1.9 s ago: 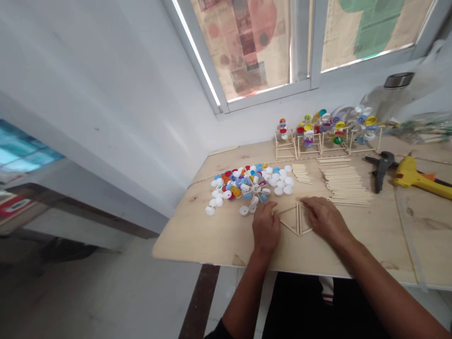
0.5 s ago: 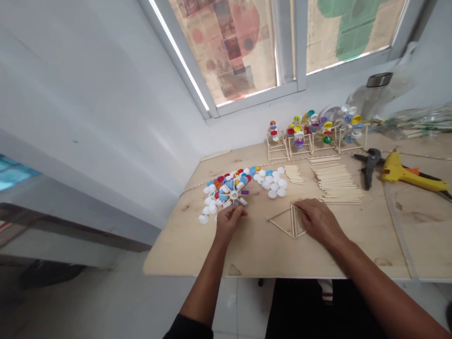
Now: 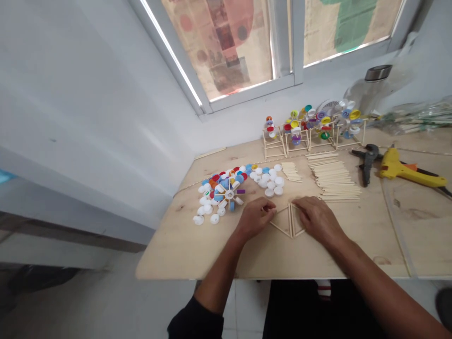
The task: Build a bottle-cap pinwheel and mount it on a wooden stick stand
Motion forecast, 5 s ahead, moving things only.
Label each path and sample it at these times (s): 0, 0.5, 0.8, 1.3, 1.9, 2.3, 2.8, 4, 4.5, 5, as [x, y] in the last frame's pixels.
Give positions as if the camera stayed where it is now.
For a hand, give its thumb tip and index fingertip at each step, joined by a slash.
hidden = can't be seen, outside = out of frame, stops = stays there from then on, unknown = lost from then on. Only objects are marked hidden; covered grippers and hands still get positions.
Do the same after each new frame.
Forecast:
wooden stick triangle: [297, 222] [296, 224] [295, 226] [294, 227] [293, 226] [292, 225] [293, 226] [293, 232] [291, 228] [291, 228]

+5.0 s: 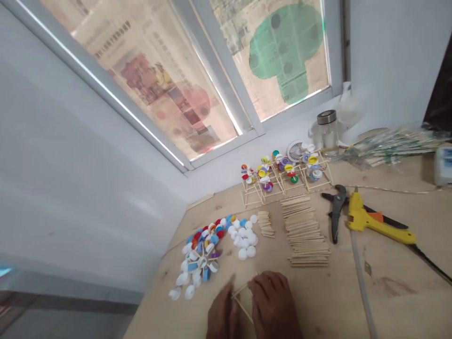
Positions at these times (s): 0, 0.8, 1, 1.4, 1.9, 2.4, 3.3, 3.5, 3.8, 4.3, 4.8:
wooden stick triangle: [226, 312] [233, 326] [223, 335] outside [206, 330] [210, 323] stops
wooden stick triangle: [230, 321] [241, 338] outside outside [220, 331] [205, 335] stops
right hand: [259, 297]/[248, 295] [261, 298]/[251, 292] [266, 292]/[260, 284] [275, 287]/[269, 275] [272, 289]/[265, 280] [273, 293]/[266, 281] [319, 264]/[322, 266] [317, 263]/[322, 269] [316, 262]/[321, 269] [319, 269]/[324, 276] [321, 274]/[323, 279]

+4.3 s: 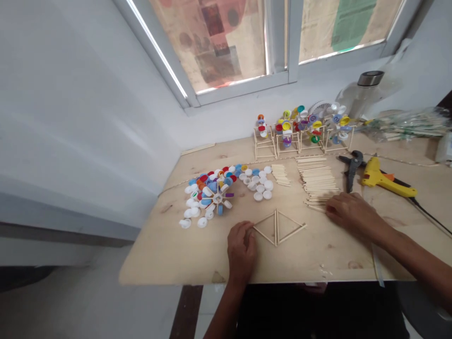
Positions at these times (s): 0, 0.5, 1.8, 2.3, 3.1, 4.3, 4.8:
bunch of thin wooden sticks: [318, 208] [318, 212] [304, 237] [302, 238] [289, 241] [289, 247] hidden
left hand: [250, 235]/[254, 226] [249, 235]/[254, 227] [302, 225]/[304, 225] [298, 223]/[300, 231] [283, 235]/[285, 239] [287, 250]/[288, 255] [278, 238]/[281, 243]
right hand: [329, 210]/[332, 215] [329, 213]/[330, 217] [301, 240]/[302, 244] [297, 239]/[300, 244] [298, 250]/[297, 257] [295, 250]/[295, 257] [308, 242]/[301, 243]

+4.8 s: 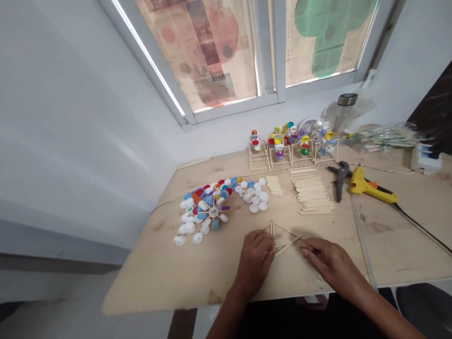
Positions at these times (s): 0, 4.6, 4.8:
left hand: [274, 249]/[278, 254] [300, 252]/[294, 249] [304, 255]/[299, 254]
right hand: [303, 251]/[297, 254] [330, 243]/[321, 233] [317, 234]/[312, 233]

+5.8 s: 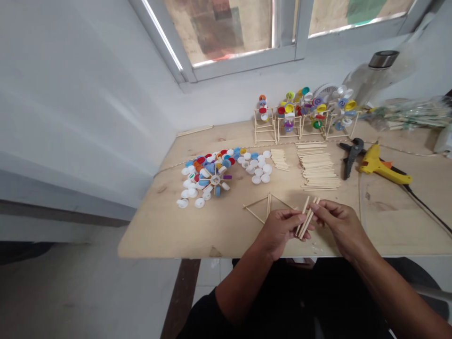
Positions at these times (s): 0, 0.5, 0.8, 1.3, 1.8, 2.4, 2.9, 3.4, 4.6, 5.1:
bunch of thin wooden sticks: [306, 218] [309, 220] [312, 219] [310, 220] [311, 222] [330, 190] [325, 179] [328, 184] [337, 200] [330, 209]
thin wooden stick: hidden hidden hidden hidden hidden [296, 210] [297, 219] [303, 222] [311, 219] [307, 222]
left hand: [310, 216]/[313, 220] [315, 221]/[314, 225] [318, 223]/[315, 225] [317, 222]/[316, 226] [319, 224]/[317, 228] [296, 220]/[293, 224] [296, 228]/[293, 232] [300, 232]/[299, 238] [298, 227]/[302, 228] [295, 216]/[299, 206]
right hand: [308, 206]/[313, 219] [313, 205]/[318, 219] [315, 205]/[319, 220] [316, 206]/[319, 221] [316, 207]/[320, 223] [344, 189]/[339, 190] [333, 177]/[332, 179] [340, 182]/[337, 185] [350, 204]/[340, 200] [342, 217]/[332, 211]

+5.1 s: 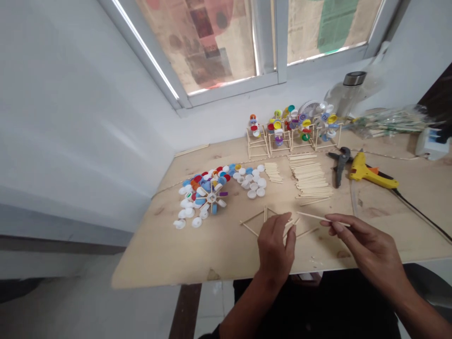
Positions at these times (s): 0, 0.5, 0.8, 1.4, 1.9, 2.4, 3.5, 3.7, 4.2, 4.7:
bunch of thin wooden sticks: [322, 218] [323, 232] [323, 238] [334, 275] [332, 235] [339, 220] [346, 212] [346, 213] [349, 214] [343, 189]
left hand: [290, 229]/[293, 218] [295, 231]/[302, 228] [295, 233]/[298, 232] [300, 267]/[299, 275] [334, 289]/[330, 296] [299, 205]/[302, 214] [293, 177]/[297, 177] stops
right hand: [333, 226]/[325, 221] [331, 239]/[321, 233] [332, 244]/[321, 238] [346, 285]/[331, 281] [347, 242]/[336, 235] [351, 225]/[344, 221] [357, 216]/[348, 216] [358, 217]/[348, 217] [362, 219]/[351, 218] [352, 190]/[341, 190]

